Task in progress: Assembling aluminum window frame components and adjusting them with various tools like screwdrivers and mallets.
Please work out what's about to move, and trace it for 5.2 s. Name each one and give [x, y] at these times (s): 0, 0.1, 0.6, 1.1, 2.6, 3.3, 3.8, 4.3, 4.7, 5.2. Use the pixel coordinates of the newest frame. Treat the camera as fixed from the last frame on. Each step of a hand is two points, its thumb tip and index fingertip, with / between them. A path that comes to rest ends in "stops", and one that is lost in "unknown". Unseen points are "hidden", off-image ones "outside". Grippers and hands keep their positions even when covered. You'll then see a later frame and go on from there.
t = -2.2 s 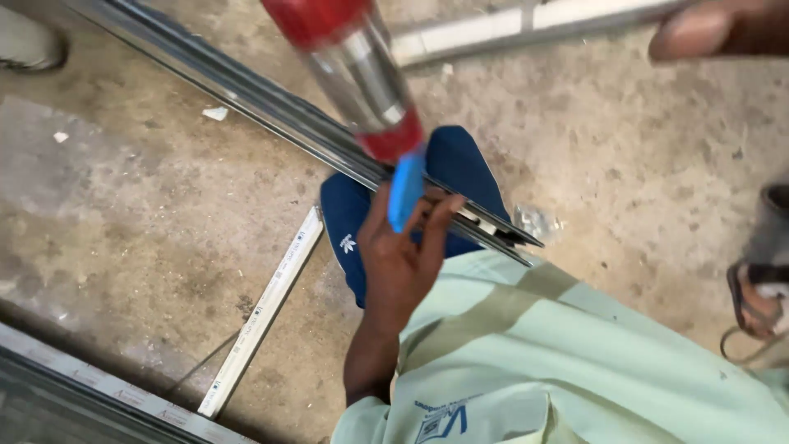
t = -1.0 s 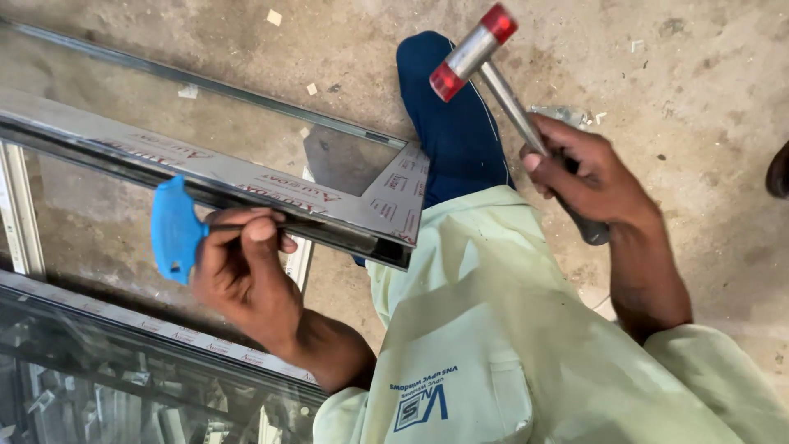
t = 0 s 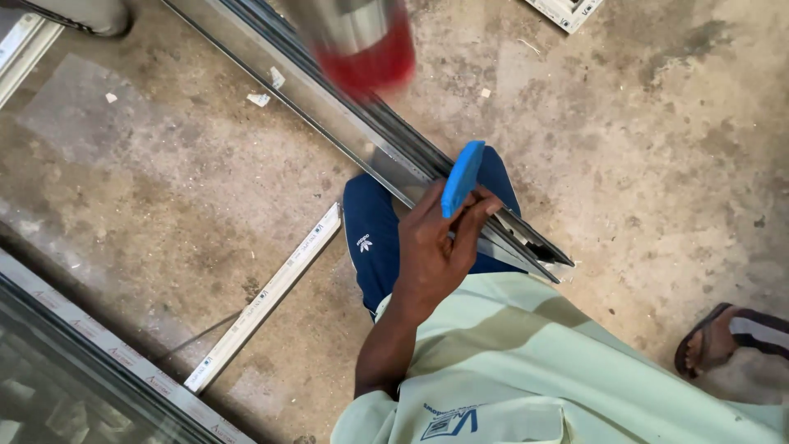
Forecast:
red-tipped mallet with black grip: [357, 31] [401, 46] [570, 108] [677, 136] [539, 241] stops
blue-handled screwdriver: [461, 191] [467, 190] [467, 184] [426, 192] [682, 275] [596, 319] [558, 318] [541, 294] [545, 291] [571, 281]
glazed aluminum window sash: [345, 111] [353, 113] [348, 99] [407, 110] [509, 111] [481, 135] [491, 151] [497, 139] [490, 138] [488, 136]
left hand: [489, 203]/[488, 195] [493, 203]/[496, 193] [496, 197]/[498, 188] [460, 205]/[462, 209] [557, 283]/[581, 260] [546, 280]/[562, 214] [495, 233]/[516, 225] [509, 226]/[522, 218] [504, 226]/[517, 219] [502, 225]/[518, 215]
right hand: [655, 115]/[602, 85] [649, 112]/[596, 80] [674, 125]/[628, 71] [666, 170]/[671, 154] [656, 327]/[731, 250] [595, 321]/[594, 302] [556, 326]/[565, 315] [536, 294]/[540, 287] [531, 288]/[540, 283] [555, 282]/[567, 274]

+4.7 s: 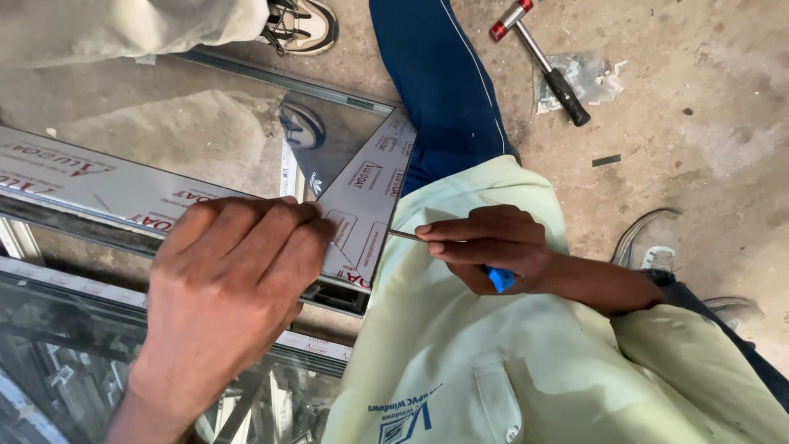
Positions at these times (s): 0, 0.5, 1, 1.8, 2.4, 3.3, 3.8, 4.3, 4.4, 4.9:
blue-handled screwdriver: [456, 249] [468, 245] [490, 243] [528, 120] [359, 142] [379, 131] [358, 156] [361, 152] [386, 185] [408, 130]
glazed aluminum window sash: [185, 148] [179, 148] [156, 151] [132, 187] [56, 186] [119, 144] [97, 158] [130, 156] [81, 138] [241, 169]
left hand: [304, 247]/[312, 234] [303, 246]/[309, 228] [295, 244]/[311, 218] [289, 243]/[306, 217] [325, 253]/[274, 224] [332, 173]/[329, 158] [270, 175]/[279, 159] [370, 219]/[361, 197] [374, 229]/[363, 208] [461, 235]/[310, 264]
right hand: [442, 247]/[439, 248] [452, 247]/[449, 247] [486, 248]/[480, 248] [487, 173]/[498, 147] [350, 227]/[364, 190] [368, 221]/[383, 189] [368, 232]/[357, 193] [389, 250]/[367, 185] [395, 238]/[366, 180] [396, 205]/[393, 170]

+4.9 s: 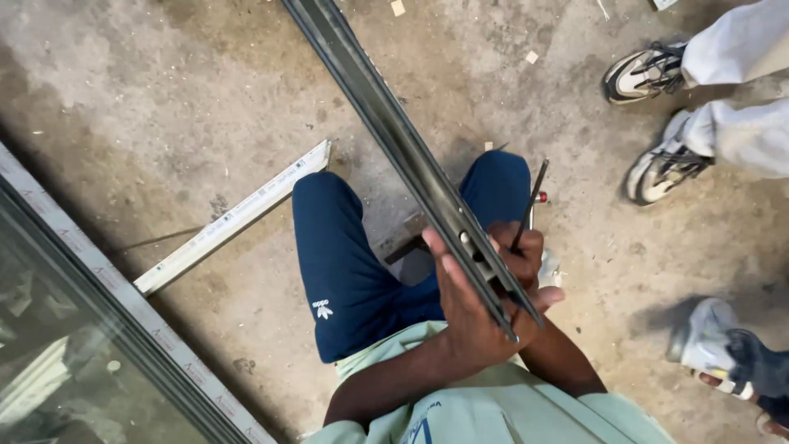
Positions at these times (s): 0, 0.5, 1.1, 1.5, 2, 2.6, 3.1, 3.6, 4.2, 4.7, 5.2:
blue-handled screwdriver: [526, 216] [556, 216] [694, 168] [579, 100] [495, 159] [469, 145] [469, 135] [468, 133] [456, 128] [431, 138] [430, 145]
glazed aluminum window sash: [394, 142] [388, 138] [444, 154] [446, 136] [453, 183] [430, 178] [426, 158] [418, 183] [415, 177] [422, 178] [428, 198]
left hand: [565, 315]/[447, 258] [531, 263]/[470, 241] [511, 251]/[498, 235] [524, 237]/[460, 209] [510, 236]/[443, 213] [505, 232]/[440, 207] [509, 211]/[466, 224] [503, 216]/[459, 228] [500, 215]/[446, 225] [504, 214]/[453, 223] [504, 213]/[453, 227]
right hand: [469, 258]/[485, 232] [538, 262]/[547, 208] [714, 193]/[656, 171] [596, 118]/[574, 115] [515, 156]/[507, 145] [482, 143]/[468, 130] [484, 130]/[464, 131] [483, 136]/[456, 135] [470, 162]/[437, 146] [400, 141]/[380, 124] [482, 158]/[399, 151]

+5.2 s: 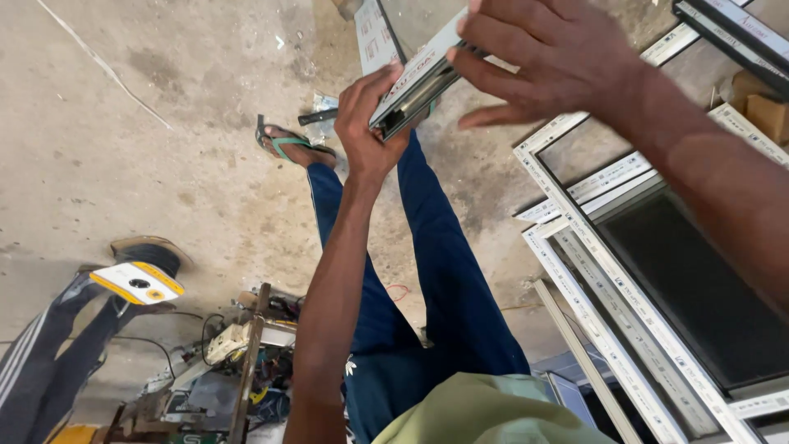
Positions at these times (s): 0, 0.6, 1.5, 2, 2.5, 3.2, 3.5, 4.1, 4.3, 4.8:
blue-handled screwdriver: [486, 61] [484, 67] [487, 44] [488, 29] [468, 51] [456, 26] [463, 73] [446, 53] [462, 25] [450, 47]
glazed aluminum window sash: [413, 37] [429, 41] outside outside outside outside outside outside outside outside
left hand: [407, 107]/[394, 69] [409, 109]/[390, 76] [417, 99]/[396, 71] [416, 98]/[394, 66] [411, 87]/[388, 62] [404, 89]/[378, 65] [399, 94]/[377, 70] [415, 95]/[384, 74] [423, 97]/[381, 78] [409, 89]/[380, 78]
right hand: [470, 96]/[477, 27] [481, 62]/[488, 38] [495, 42]/[539, 19] [487, 38]/outside [479, 54]/outside outside [478, 89]/[446, 19] [440, 47]/[451, 10] outside [450, 27]/[468, 19]

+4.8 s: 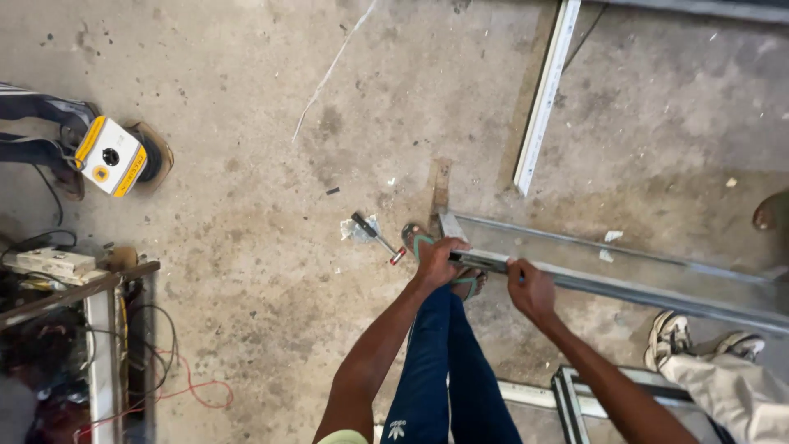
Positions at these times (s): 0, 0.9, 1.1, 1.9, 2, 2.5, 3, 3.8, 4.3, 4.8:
glazed aluminum window sash: [623, 274] [606, 274] [604, 282] [608, 279] [614, 281] [611, 278] [602, 275] [624, 274] [679, 278] [636, 284]
left hand: [472, 262]/[467, 247] [465, 261]/[464, 249] [463, 258]/[464, 248] [463, 265]/[464, 252] [465, 264]/[464, 253] [476, 272]/[464, 254] [472, 267]/[463, 252] [463, 262]/[467, 247] [464, 270]/[466, 245] [453, 268]/[458, 263]
right hand: [507, 261]/[512, 266] [502, 292]/[494, 275] [500, 293]/[495, 272] [516, 252]/[515, 260] [517, 253]/[522, 258] [522, 246]/[522, 247] [509, 279]/[497, 267] [501, 271]/[495, 259] [506, 256]/[505, 253] [504, 262]/[503, 262]

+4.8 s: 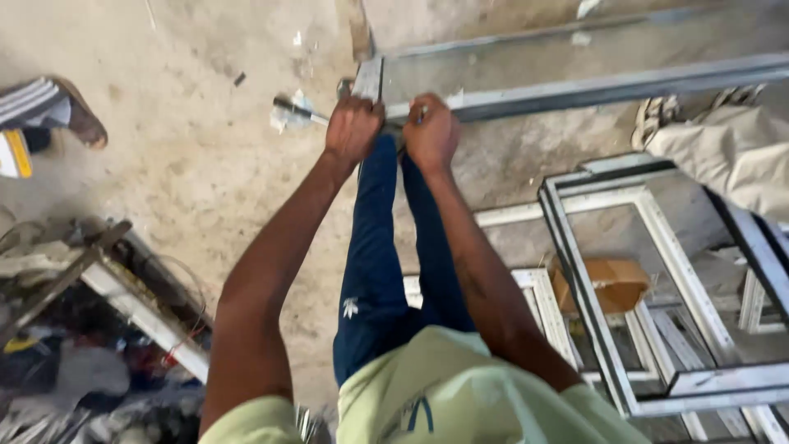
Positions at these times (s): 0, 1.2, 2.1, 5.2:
glazed aluminum window sash: [579, 68] [576, 50] [552, 53] [617, 76]
left hand: [367, 128]/[370, 121] [368, 131]/[368, 104] stops
right hand: [410, 103]/[411, 102] [404, 113]/[408, 138] [397, 117]/[400, 113] [389, 141]/[399, 143]

